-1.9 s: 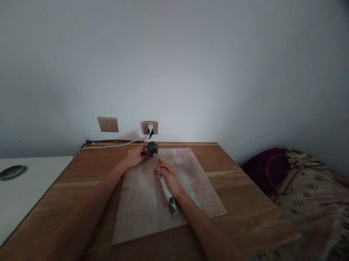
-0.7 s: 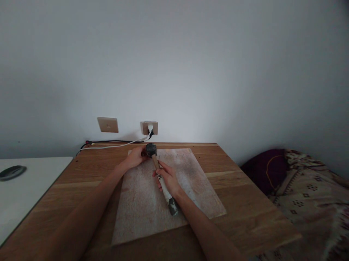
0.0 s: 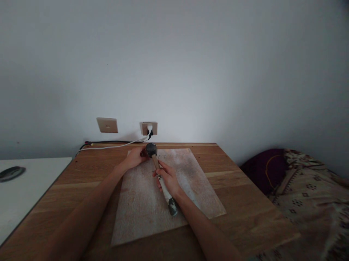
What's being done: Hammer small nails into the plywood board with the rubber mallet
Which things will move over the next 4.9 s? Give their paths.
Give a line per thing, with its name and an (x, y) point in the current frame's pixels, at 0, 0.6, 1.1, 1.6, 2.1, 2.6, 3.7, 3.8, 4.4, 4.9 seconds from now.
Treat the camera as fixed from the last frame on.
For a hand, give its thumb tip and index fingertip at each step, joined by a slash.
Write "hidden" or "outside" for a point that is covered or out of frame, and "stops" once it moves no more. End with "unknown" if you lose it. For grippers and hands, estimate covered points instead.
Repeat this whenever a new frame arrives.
rubber mallet with white handle: (160, 176) (167, 173) (169, 172) (168, 173) (165, 174) (156, 177) (155, 177) (155, 177) (164, 173) (176, 190)
left hand: (150, 158)/(150, 153) (145, 163)/(148, 160) (143, 161)/(144, 161) (141, 159)/(143, 160) (142, 160)/(143, 159) (145, 159)/(147, 154) (146, 159)/(148, 152) (146, 159)/(148, 152) (145, 160)/(147, 151) (143, 160)/(145, 152)
right hand: (156, 171)/(152, 161) (164, 165)/(161, 157) (167, 163)/(165, 158) (166, 164)/(162, 158) (162, 165)/(159, 161) (150, 170)/(147, 160) (149, 171)/(146, 162) (149, 171)/(146, 161) (157, 166)/(165, 151) (176, 175)/(172, 168)

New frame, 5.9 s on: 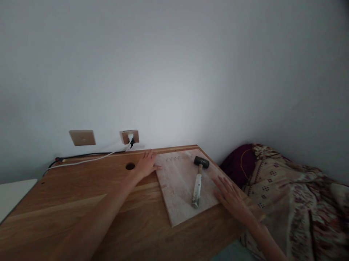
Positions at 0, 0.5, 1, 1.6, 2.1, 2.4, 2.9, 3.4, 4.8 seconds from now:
plywood board: (190, 183) (192, 182) (142, 203) stops
bunch of small nails: (174, 159) (174, 159) (174, 159) (174, 159) (174, 159) (174, 159) (141, 167) (137, 166) (138, 168)
left hand: (160, 166)/(157, 154) (162, 168)/(160, 164) unknown

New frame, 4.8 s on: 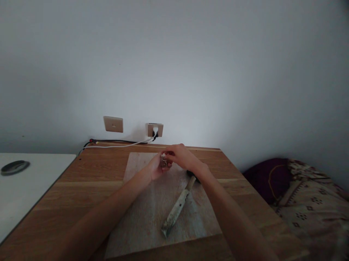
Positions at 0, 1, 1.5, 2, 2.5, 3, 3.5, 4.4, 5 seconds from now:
rubber mallet with white handle: (183, 197) (183, 197) (183, 197) (183, 197) (183, 197) (183, 197) (194, 200) (140, 183) (131, 190)
plywood board: (161, 199) (161, 199) (166, 192) (137, 191) (106, 194) (157, 200) (180, 205) stops
bunch of small nails: (164, 162) (171, 180) stops
left hand: (171, 153)/(168, 159) (168, 160)/(170, 151) (152, 239)/(158, 213) (100, 241)/(111, 216) (46, 250)/(72, 231) (145, 238)/(138, 212) (187, 213)/(187, 209) (146, 170)/(139, 178) (137, 169)/(129, 181)
right hand: (166, 156)/(160, 156) (216, 204)/(211, 202) (212, 220)/(208, 205) (181, 225)/(180, 205) (158, 228)/(154, 207) (206, 215)/(202, 204) (233, 219)/(230, 206) (221, 218)/(217, 207) (217, 222)/(212, 211)

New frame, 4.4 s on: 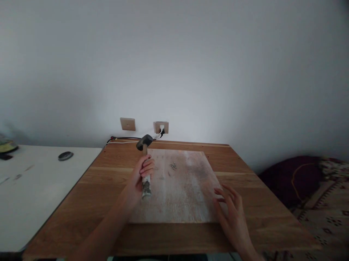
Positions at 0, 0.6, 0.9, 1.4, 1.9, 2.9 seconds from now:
rubber mallet with white handle: (146, 165) (139, 169) (139, 179) (140, 189) (152, 173) (166, 200)
left hand: (151, 157)/(146, 163) (144, 156)/(138, 164) (148, 159)/(146, 163) (150, 162)/(141, 168) (154, 156)/(150, 161) (127, 143)/(148, 140)
right hand: (218, 201)/(214, 192) (214, 204)/(210, 195) (208, 202)/(204, 193) (205, 200)/(201, 192) (173, 204)/(175, 184) (171, 220)/(169, 199)

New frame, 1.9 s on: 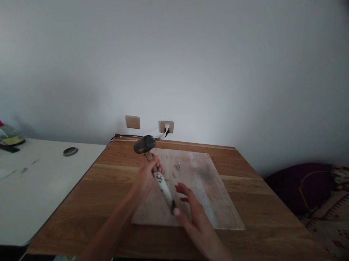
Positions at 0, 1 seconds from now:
rubber mallet with white handle: (157, 174) (171, 203)
left hand: (160, 156)/(155, 162) (133, 142)/(155, 140)
right hand: (178, 207)/(180, 186) (176, 224)/(174, 202)

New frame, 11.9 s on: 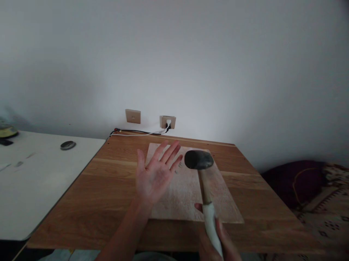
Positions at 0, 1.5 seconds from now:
left hand: (139, 148)/(166, 143) (176, 174)/(176, 173)

